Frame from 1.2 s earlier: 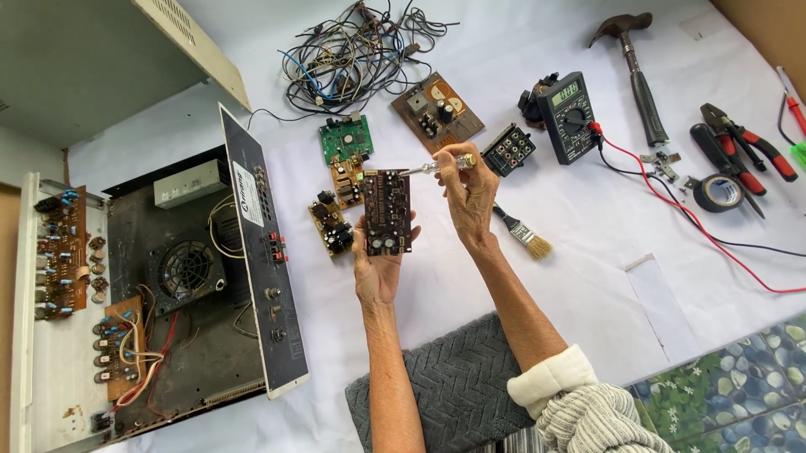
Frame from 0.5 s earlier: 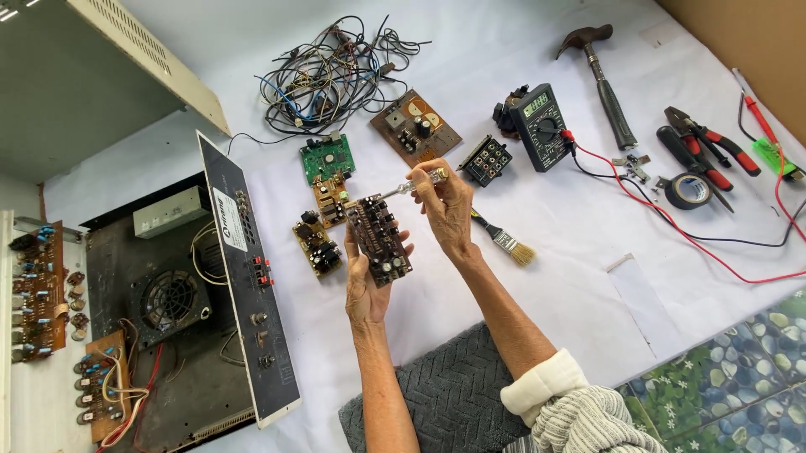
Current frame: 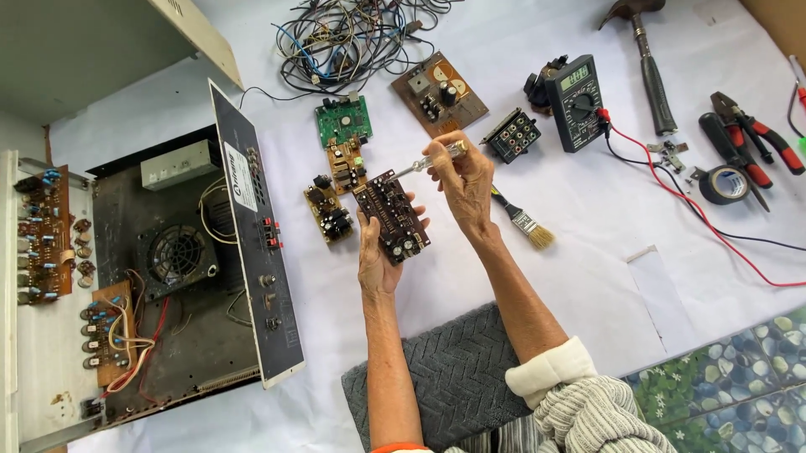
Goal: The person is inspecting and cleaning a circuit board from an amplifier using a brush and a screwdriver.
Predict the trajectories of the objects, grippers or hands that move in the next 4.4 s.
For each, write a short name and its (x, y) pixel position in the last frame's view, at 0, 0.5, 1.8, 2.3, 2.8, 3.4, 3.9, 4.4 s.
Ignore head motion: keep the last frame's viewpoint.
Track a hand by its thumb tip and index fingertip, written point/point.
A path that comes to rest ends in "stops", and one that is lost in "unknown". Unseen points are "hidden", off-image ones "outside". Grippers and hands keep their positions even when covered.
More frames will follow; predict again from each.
dark brown circuit board: (392, 216) (391, 217) (418, 245) (429, 252) (429, 254) (430, 255) (429, 248) (431, 254)
clear-handled screwdriver: (431, 160) (433, 158) (469, 165) stops
left hand: (374, 219)/(374, 195) (377, 214)/(376, 195) (414, 245)/(420, 213) (425, 252)/(436, 219) (425, 255)/(437, 222) (426, 254)/(439, 223) (424, 246)/(435, 218) (426, 250)/(439, 226)
right hand: (433, 143)/(427, 152) (436, 144)/(430, 152) (485, 129)/(465, 155) (481, 135)/(467, 165) (500, 130)/(480, 158) (486, 131)/(473, 163) (482, 127)/(470, 155) (478, 132)/(470, 170)

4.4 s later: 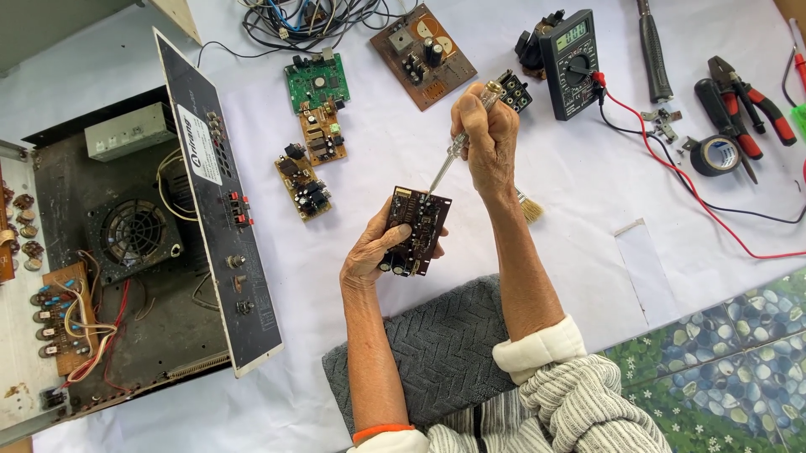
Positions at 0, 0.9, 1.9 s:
dark brown circuit board: (414, 232) (397, 212) (377, 202)
clear-handled screwdriver: (462, 138) (466, 133) (432, 129)
left hand: (409, 228)/(423, 201) (395, 207)/(401, 183) (367, 194)/(370, 171)
right hand: (466, 96)/(458, 139) (485, 97)/(463, 120) (439, 103)/(433, 117)

